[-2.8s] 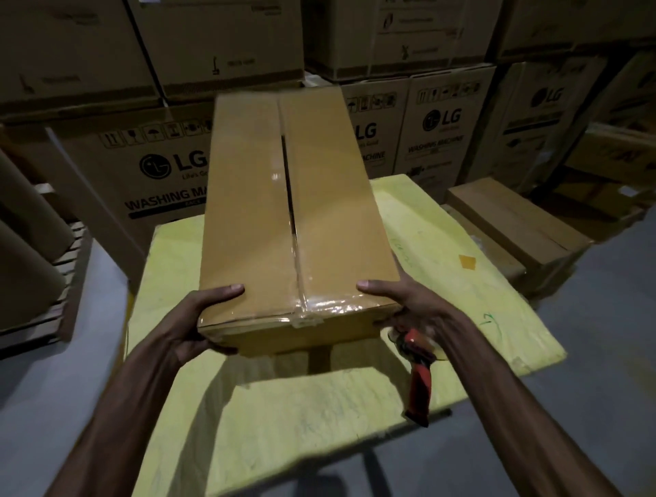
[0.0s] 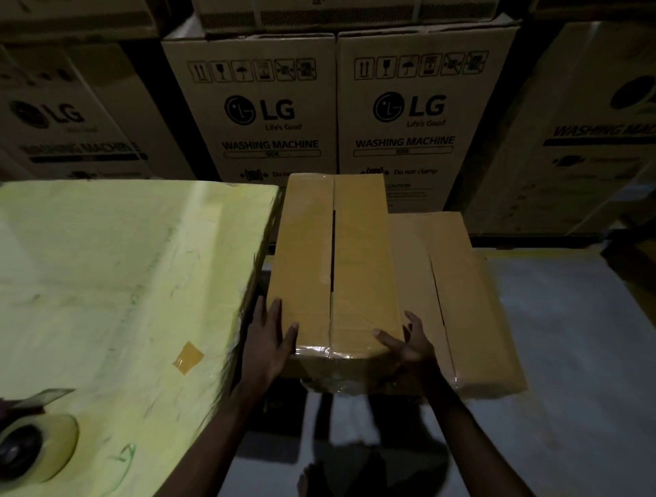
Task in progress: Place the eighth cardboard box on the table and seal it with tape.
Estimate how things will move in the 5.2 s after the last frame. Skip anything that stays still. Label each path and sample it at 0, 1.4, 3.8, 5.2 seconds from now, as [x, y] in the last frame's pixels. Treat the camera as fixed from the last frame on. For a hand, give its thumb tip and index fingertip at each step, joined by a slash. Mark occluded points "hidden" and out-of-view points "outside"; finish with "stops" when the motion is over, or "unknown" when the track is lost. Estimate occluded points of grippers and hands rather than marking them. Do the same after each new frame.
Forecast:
taped brown cardboard box: [334, 275] hidden hidden [228, 276]
left hand: [296, 320]/[275, 299] outside outside outside
right hand: [369, 329]/[402, 310] outside outside outside

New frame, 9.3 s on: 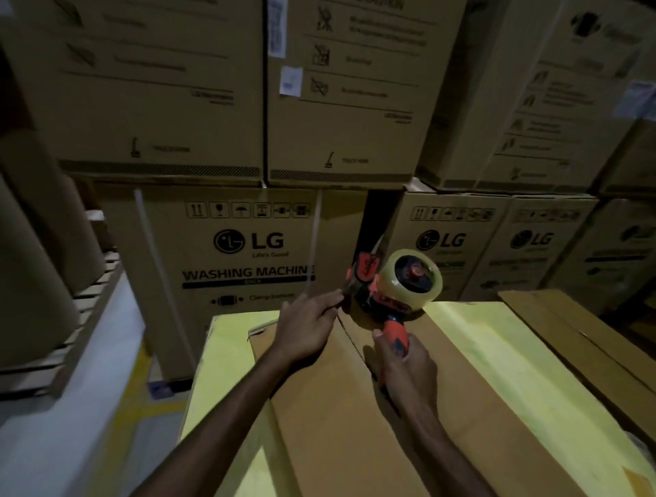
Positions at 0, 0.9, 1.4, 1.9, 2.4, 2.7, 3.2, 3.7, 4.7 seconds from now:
red tape dispenser: [395, 292] [377, 279] [383, 273] [367, 276] [353, 282] [349, 290] stops
left hand: [334, 303]/[347, 293] [322, 280]/[324, 281] [321, 286]/[326, 284] [325, 274]/[330, 268] [325, 282]/[322, 261] [313, 285]/[314, 259] [322, 279]/[322, 253] [329, 292]/[332, 264] [334, 296]/[313, 308]
right hand: [378, 328]/[384, 339] [369, 335]/[393, 323] [376, 330]/[399, 323] [368, 333]/[392, 323] [361, 342]/[383, 306] [359, 348]/[383, 314] [362, 349]/[389, 317] [360, 351]/[382, 321] [365, 332]/[381, 318]

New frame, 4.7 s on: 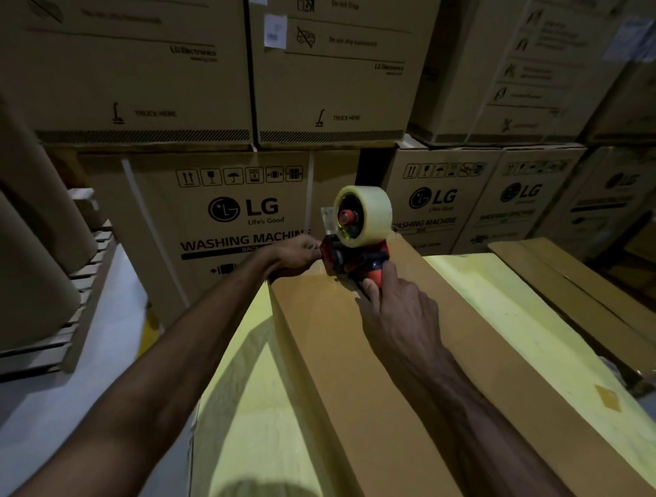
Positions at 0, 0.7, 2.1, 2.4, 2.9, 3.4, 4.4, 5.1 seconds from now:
brown cardboard box with torn patch: [384, 374] [397, 394] [403, 395] [402, 393] [404, 395] [404, 403] hidden [418, 437]
red tape dispenser: [358, 238] [389, 287] [404, 297] [409, 288] [404, 297] hidden hidden hidden
left hand: [336, 251]/[317, 263] [337, 252]/[329, 266] [364, 268]/[361, 242] [362, 257]/[363, 239] [367, 263]/[362, 241] [376, 275]/[372, 241] unknown
right hand: [369, 278]/[382, 265] [404, 340]/[416, 320] [424, 354]/[440, 324] [432, 347]/[448, 314] [423, 359]/[435, 330] unknown

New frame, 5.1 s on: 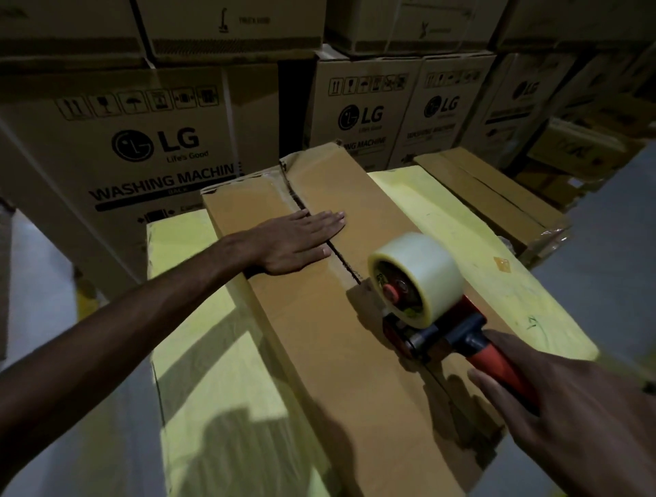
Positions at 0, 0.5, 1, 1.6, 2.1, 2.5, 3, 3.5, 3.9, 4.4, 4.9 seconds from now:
brown cardboard box with torn patch: [348, 302] [345, 299] [354, 321] [371, 341] [397, 377] [455, 446] [419, 352] [426, 360] [432, 357] [450, 350] [467, 347]
red tape dispenser: hidden [426, 304] [437, 321] [551, 444] outside outside [595, 463] outside outside [486, 461] [498, 486]
left hand: [329, 248]/[343, 217] [388, 374]/[401, 294] [388, 385]/[388, 310] [382, 379]/[398, 301] [407, 422]/[421, 326] outside/[508, 433] [460, 439]/[464, 360] [456, 437]/[486, 368] [459, 437]/[495, 375] [471, 437]/[498, 382] [463, 435]/[506, 388]

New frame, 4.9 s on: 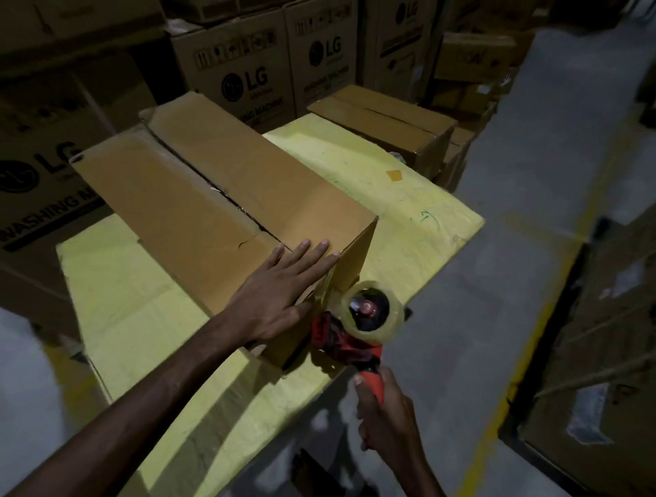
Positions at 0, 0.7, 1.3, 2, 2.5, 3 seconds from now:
brown cardboard box with torn patch: [231, 210] [196, 203] [112, 188] stops
red tape dispenser: [359, 328] [386, 312] [277, 277] [238, 246] [160, 215] [214, 167]
left hand: [313, 297]/[334, 250] [272, 325]/[262, 281] [209, 280]/[246, 293] [191, 293]/[198, 280] [145, 283]/[153, 263] [70, 270]/[76, 273]
right hand: [357, 378]/[363, 372] [379, 355]/[380, 361] [296, 326]/[305, 306] [258, 296]/[259, 277] [213, 226]/[200, 204] [257, 180]/[244, 163]

